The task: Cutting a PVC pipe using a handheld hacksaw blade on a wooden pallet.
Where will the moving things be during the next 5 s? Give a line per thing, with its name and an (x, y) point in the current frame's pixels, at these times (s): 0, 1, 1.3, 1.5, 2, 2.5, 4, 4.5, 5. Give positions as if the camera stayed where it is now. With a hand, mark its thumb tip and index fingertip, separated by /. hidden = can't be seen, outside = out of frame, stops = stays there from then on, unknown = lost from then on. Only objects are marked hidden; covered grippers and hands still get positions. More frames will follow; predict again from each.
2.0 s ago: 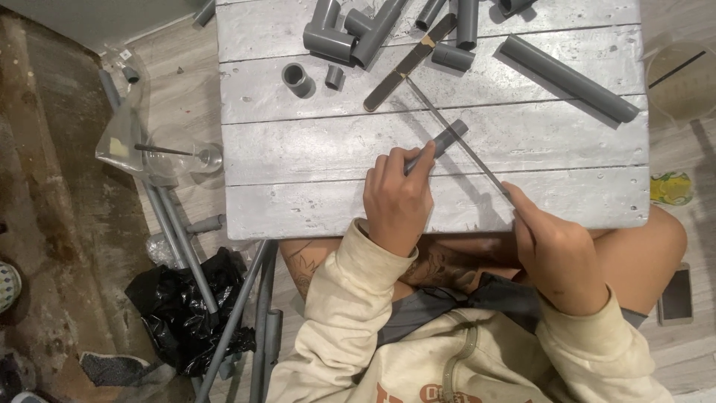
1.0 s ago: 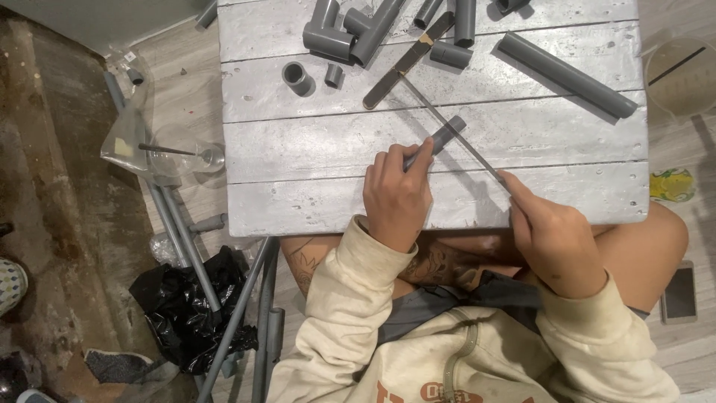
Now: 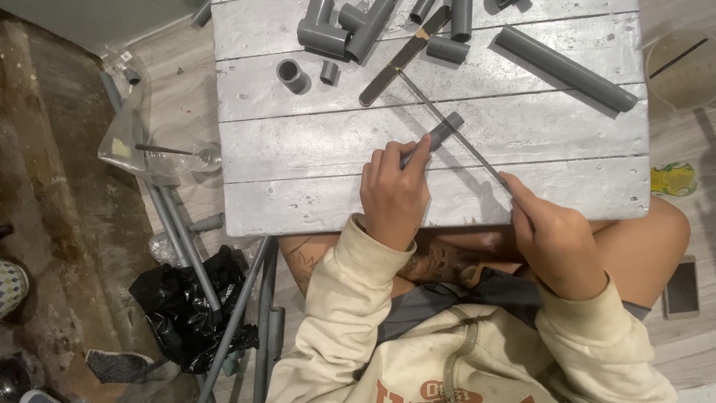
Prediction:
hacksaw blade with black handle: (470, 149) (481, 159) (497, 146) (499, 146) (477, 156) (472, 152) (472, 153) (481, 159) (486, 163)
right hand: (520, 206)/(508, 172) (535, 214)/(519, 184) (550, 210)/(538, 178) (552, 212)/(540, 179) (531, 209)/(518, 181) (524, 205)/(511, 177) (528, 207)/(512, 176) (538, 216)/(521, 184) (543, 222)/(525, 190)

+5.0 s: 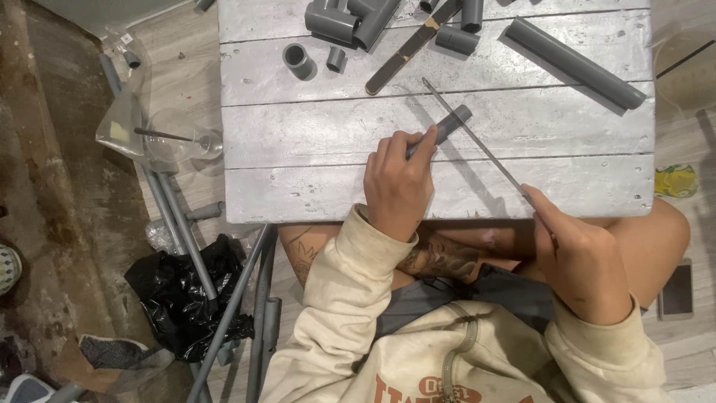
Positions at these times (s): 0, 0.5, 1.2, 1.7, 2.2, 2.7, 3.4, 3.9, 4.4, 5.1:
short gray PVC pipe: (436, 133) (436, 134) (436, 133) (438, 136) (436, 135) (438, 136) (436, 139) (435, 138) (435, 136) (422, 136)
hacksaw blade with black handle: (493, 159) (490, 157) (491, 159) (488, 155) (484, 150) (479, 150) (509, 151) (534, 130) (517, 109) (516, 92)
right hand: (550, 220)/(532, 187) (544, 217)/(528, 182) (549, 219)/(531, 186) (539, 216)/(523, 182) (535, 211)/(520, 175) (531, 208)/(514, 173) (561, 221)/(551, 184) (570, 204)/(571, 171) (556, 186)/(556, 147) (545, 163)/(541, 133)

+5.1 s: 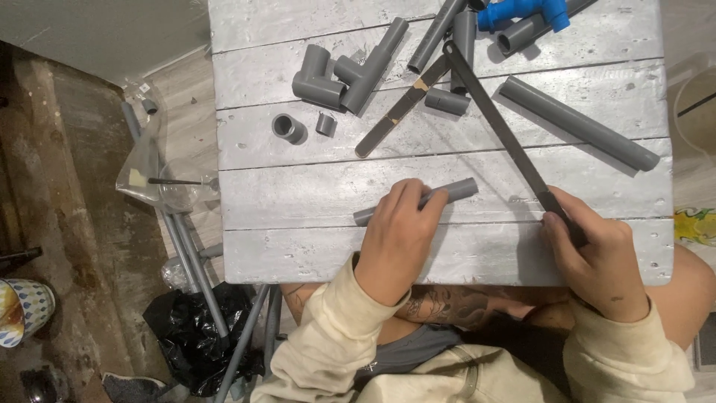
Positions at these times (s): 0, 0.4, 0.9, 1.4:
left hand: (428, 210)/(442, 196) (430, 202)/(444, 186) (429, 200)/(445, 180) (433, 204)/(454, 179)

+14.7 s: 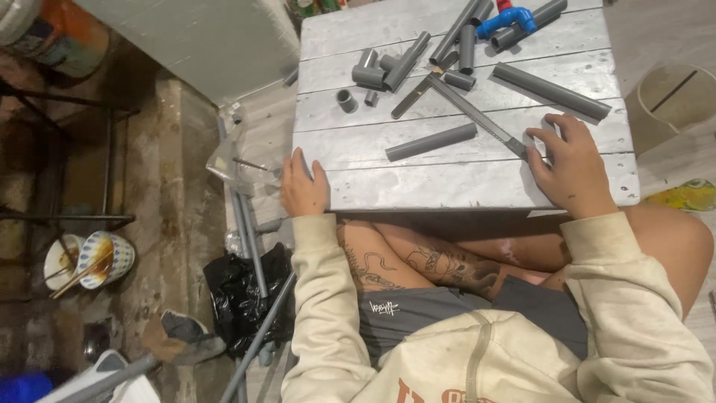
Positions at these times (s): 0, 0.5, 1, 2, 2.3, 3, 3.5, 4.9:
left hand: (316, 166)/(299, 150) (316, 171)/(302, 155) (311, 175)/(298, 161) (309, 172)/(296, 158) (309, 174)/(296, 160) (313, 171)/(300, 159) (308, 172)/(299, 161) (297, 172)/(289, 166)
right hand: (532, 151)/(530, 133) (544, 157)/(541, 143) (561, 161)/(560, 153) (579, 162)/(579, 164) (583, 154)/(582, 156) (572, 128)/(571, 133) (591, 133)/(589, 135) (593, 156)/(624, 130)

